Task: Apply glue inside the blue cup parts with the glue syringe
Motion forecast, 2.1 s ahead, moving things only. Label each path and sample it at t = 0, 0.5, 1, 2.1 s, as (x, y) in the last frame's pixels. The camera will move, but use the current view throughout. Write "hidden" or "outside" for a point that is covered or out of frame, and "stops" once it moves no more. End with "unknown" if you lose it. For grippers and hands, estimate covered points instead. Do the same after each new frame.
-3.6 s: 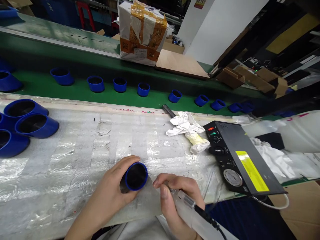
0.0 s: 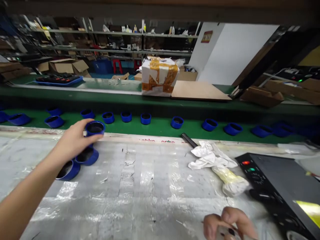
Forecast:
blue cup part: (109, 117) (109, 118) (164, 207) (163, 214)

